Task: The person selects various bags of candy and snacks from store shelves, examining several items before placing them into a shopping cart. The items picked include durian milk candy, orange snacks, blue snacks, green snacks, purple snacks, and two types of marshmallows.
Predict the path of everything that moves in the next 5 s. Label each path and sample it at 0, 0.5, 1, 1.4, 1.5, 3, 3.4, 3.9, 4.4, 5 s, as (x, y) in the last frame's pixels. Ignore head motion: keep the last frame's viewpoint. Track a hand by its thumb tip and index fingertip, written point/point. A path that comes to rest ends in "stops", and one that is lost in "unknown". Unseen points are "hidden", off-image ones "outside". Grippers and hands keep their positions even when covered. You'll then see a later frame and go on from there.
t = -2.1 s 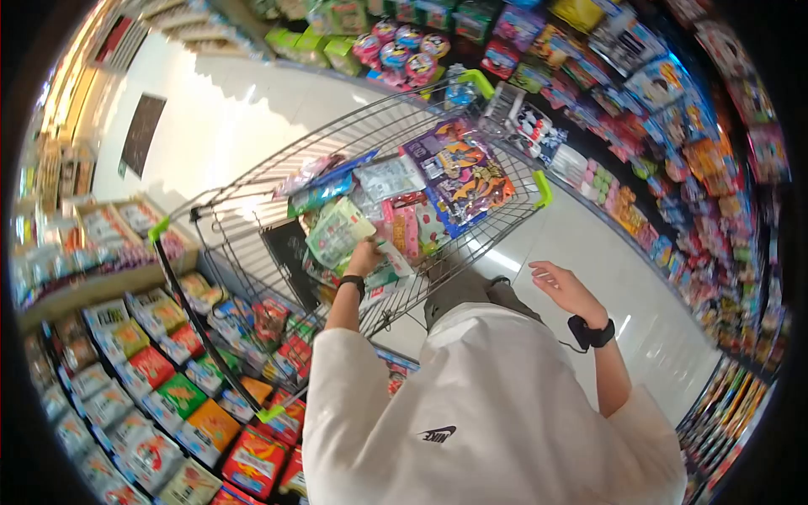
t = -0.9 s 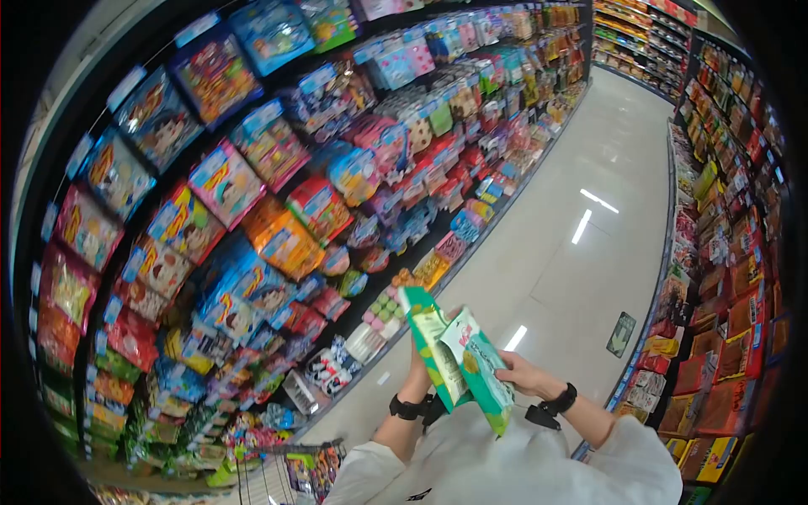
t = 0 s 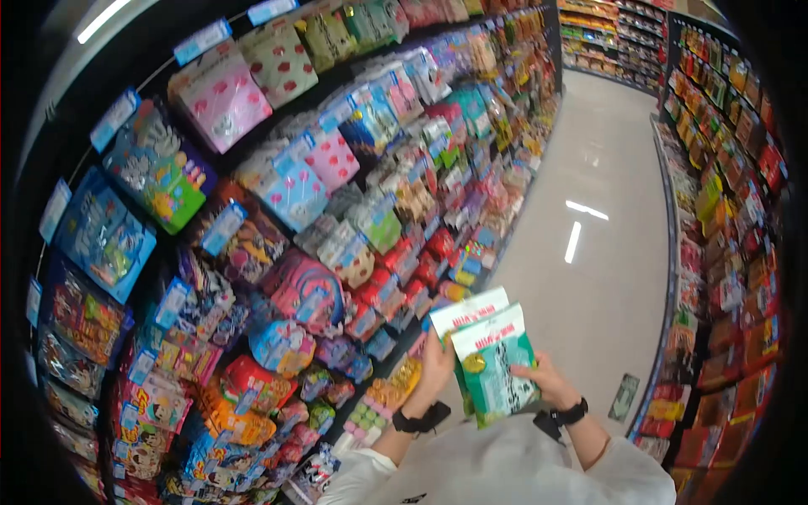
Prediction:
green and white milk candy bags: (492, 362) (537, 257) (528, 153) (486, 111) (477, 100) (415, 28) (391, 15) (392, 9) (391, 11) (386, 13)
left hand: (453, 335)/(447, 318) (530, 291)/(516, 278) (515, 137)/(481, 128) (468, 100)/(463, 101) (459, 87)/(455, 88) (397, 6)/(386, 14) outside outside outside outside
right hand: (511, 369)/(506, 363) (560, 248)/(553, 251) (544, 156)/(536, 151) (500, 121)/(492, 116) (492, 108)/(485, 104) (407, 2)/(403, 6) outside outside outside (391, 18)/outside

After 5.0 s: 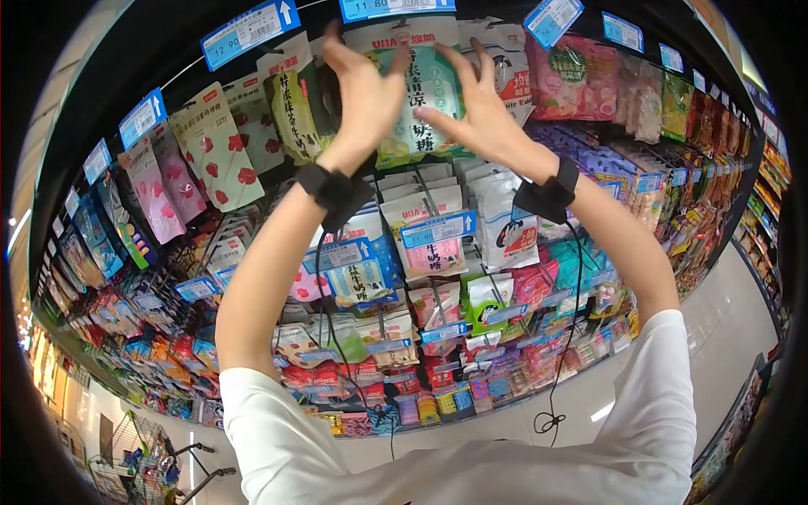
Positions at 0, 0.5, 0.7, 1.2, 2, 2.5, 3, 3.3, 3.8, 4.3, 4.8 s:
purple and orange cartoon lollipop bag: hidden hidden hidden hidden (167, 460) (167, 460) (167, 460) (167, 459) (111, 453) (112, 460) (102, 456)
left hand: (409, 49)/(344, 22) (412, 156)/(376, 87) (352, 467)/(340, 422) outside outside (122, 500)/(120, 498) (119, 479)/(120, 480) (114, 470)/(116, 471) (111, 457)/(121, 463) (112, 471)/(113, 474) (103, 466)/(103, 469)
right hand: (427, 111)/(445, 49) (435, 162)/(445, 79) (401, 377)/(371, 322) outside (131, 474)/(128, 468) (139, 461)/(137, 454) (151, 472)/(156, 473) (165, 475)/(168, 474) (108, 458)/(108, 459) (145, 447)/(156, 454) (153, 449)/(155, 450)

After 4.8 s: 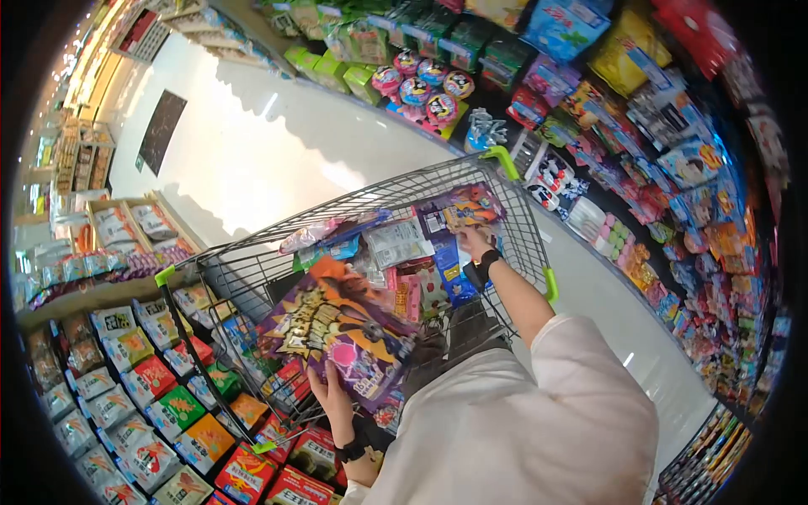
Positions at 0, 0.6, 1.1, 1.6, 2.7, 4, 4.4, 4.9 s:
purple and orange cartoon lollipop bag: (338, 328) (467, 439) (551, 488) (601, 499) (697, 456) (746, 384) (756, 354) (765, 338)
purple and orange cartoon lollipop bag: (458, 211) (477, 437) (549, 495) (600, 504) (697, 464) (747, 392) (758, 362) (766, 346)
left hand: (328, 362)/(301, 354) (427, 465)/(441, 449) outside (618, 490)/(621, 485) unknown
right hand: (458, 228)/(461, 231) (431, 495)/(439, 491) (571, 504)/(601, 481) outside (701, 474)/(704, 468) unknown

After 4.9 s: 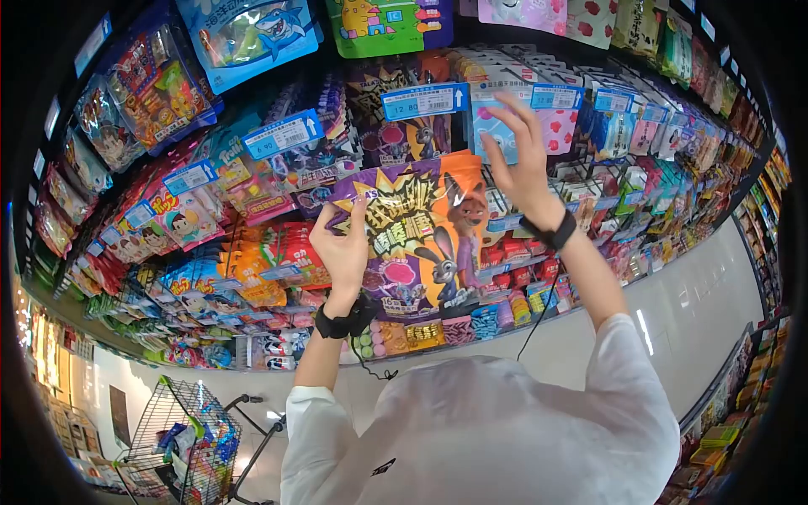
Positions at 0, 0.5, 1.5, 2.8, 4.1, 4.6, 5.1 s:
purple and orange cartoon lollipop bag: (417, 236) (416, 217) (419, 160) (414, 134) hidden hidden hidden
purple and orange cartoon lollipop bag: (417, 239) (416, 219) (419, 162) (414, 134) hidden hidden hidden
blue price tag holder: (425, 101) (412, 72) (417, 71) (419, 102) hidden hidden hidden
left hand: (361, 201)/(357, 201) (373, 180)/(369, 186) (376, 117)/(372, 120) (423, 163)/(397, 127) (326, 453)/(315, 447) outside (176, 494)/(175, 494)
right hand: (488, 131)/(492, 104) (454, 75)/(446, 70) (443, 106)/(419, 80) (427, 174)/(446, 124) (331, 404)/(327, 402) (218, 470)/(209, 461) (165, 449)/(163, 441)

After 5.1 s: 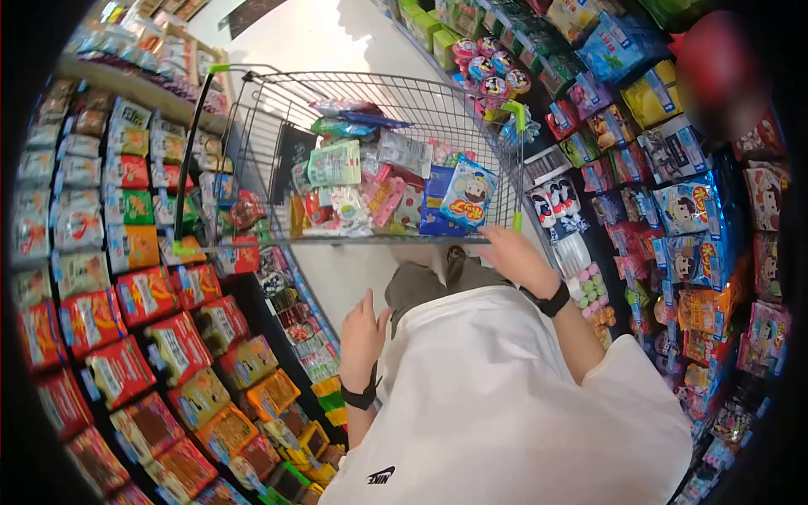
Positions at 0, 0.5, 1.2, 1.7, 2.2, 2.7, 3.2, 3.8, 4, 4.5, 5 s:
blue Pop candy bag: (468, 193) (468, 193) (461, 157) (578, 173) (657, 295) (659, 235) (667, 223) (684, 223) stops
left hand: (389, 309)/(369, 290) (334, 258)/(335, 221) (340, 222)/(357, 208) (490, 182)/(508, 162) (646, 300)/(652, 273) (646, 243)/(648, 217) (658, 222)/(660, 204) (675, 221)/(677, 206) (680, 221)/(683, 204) (677, 223)/(679, 204) (681, 216)/(680, 199)
right hand: (484, 249)/(488, 229) (429, 209)/(432, 200) (435, 159)/(434, 154) (627, 219)/(623, 220) (690, 313)/(684, 307) (718, 260)/(714, 252) (734, 253)/(724, 252) (739, 255)/(729, 250) stops

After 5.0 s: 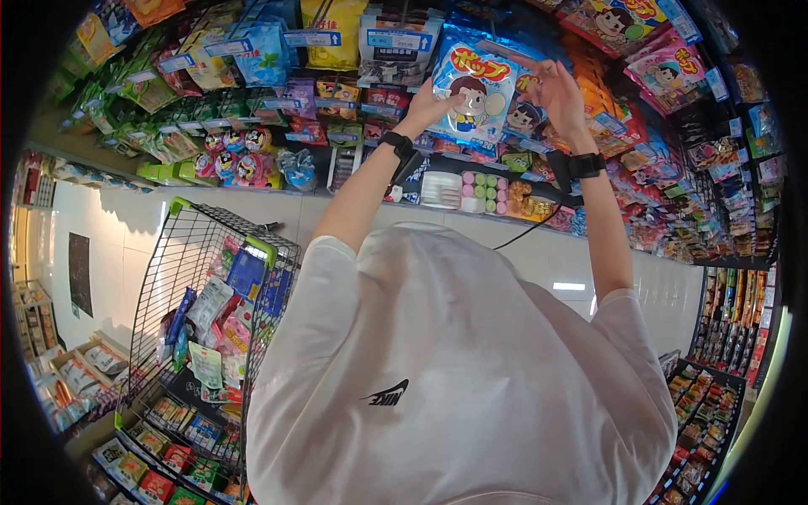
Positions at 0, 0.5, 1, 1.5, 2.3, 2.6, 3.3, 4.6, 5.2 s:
pale green candy bag: (206, 366) (206, 366) (206, 366) (206, 366) (206, 366) (196, 372) (198, 367) (391, 473) (525, 436)
blue price tag holder: (509, 56) (492, 66) (492, 66) hidden hidden hidden hidden hidden hidden
left hand: (462, 98)/(447, 82) (456, 101)/(430, 84) (453, 103)/(459, 79) (457, 104)/(455, 76) (226, 404)/(224, 401) (219, 354)/(219, 353) (210, 352)/(200, 352) (202, 440)/(219, 417) (413, 439)/(409, 416)
right hand: (560, 64)/(539, 76) (486, 119)/(496, 108) (471, 116)/(478, 93) (462, 108)/(473, 87) (257, 309)/(244, 295) (241, 375)/(242, 367) (244, 369)/(250, 359) (379, 451)/(357, 417) (535, 435)/(525, 434)

